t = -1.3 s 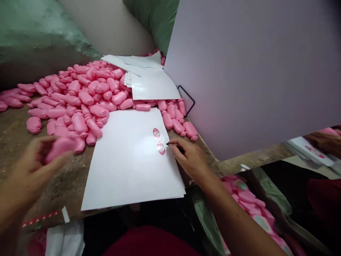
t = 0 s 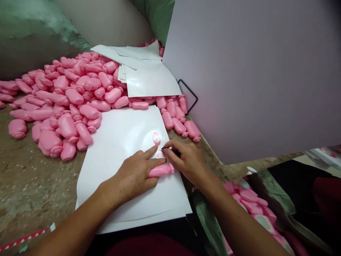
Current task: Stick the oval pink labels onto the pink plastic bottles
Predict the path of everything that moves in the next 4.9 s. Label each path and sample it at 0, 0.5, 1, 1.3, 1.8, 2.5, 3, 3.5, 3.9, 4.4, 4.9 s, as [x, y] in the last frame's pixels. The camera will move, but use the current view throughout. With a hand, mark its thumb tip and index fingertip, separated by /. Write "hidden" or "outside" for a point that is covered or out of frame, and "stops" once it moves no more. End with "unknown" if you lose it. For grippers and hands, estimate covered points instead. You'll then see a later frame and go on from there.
pink plastic bottle: [159, 170] [164, 204] [162, 201] [162, 201] [158, 191] [123, 217] [117, 199] [115, 197] [118, 195] [125, 200] [124, 203]
oval pink label: [160, 154] [160, 154] [160, 154] [160, 154] [195, 135] [161, 208] [143, 242] [136, 242] [142, 220] [130, 219] [124, 228]
small black pointed tool: [172, 149] [176, 170] [173, 172] [171, 172] [200, 147] [190, 181] [170, 199] [166, 201] [171, 190] [160, 194] [152, 195]
left hand: [151, 176]/[166, 166] [149, 205]/[165, 191] [148, 205]/[166, 190] [147, 205]/[167, 191] [152, 205]/[167, 187] [137, 239]/[143, 200] [139, 214]/[124, 174] [137, 208]/[118, 172] [129, 196]/[122, 171] [117, 187]/[125, 173] [115, 188]/[128, 178]
right hand: [168, 148]/[165, 150] [174, 166]/[168, 166] [173, 169]/[168, 170] [171, 169]/[167, 169] [195, 150]/[186, 142] [167, 183]/[171, 183] [146, 214]/[153, 208] [143, 208]/[148, 206] [149, 194]/[154, 195] [136, 202]/[146, 190] [131, 202]/[145, 181]

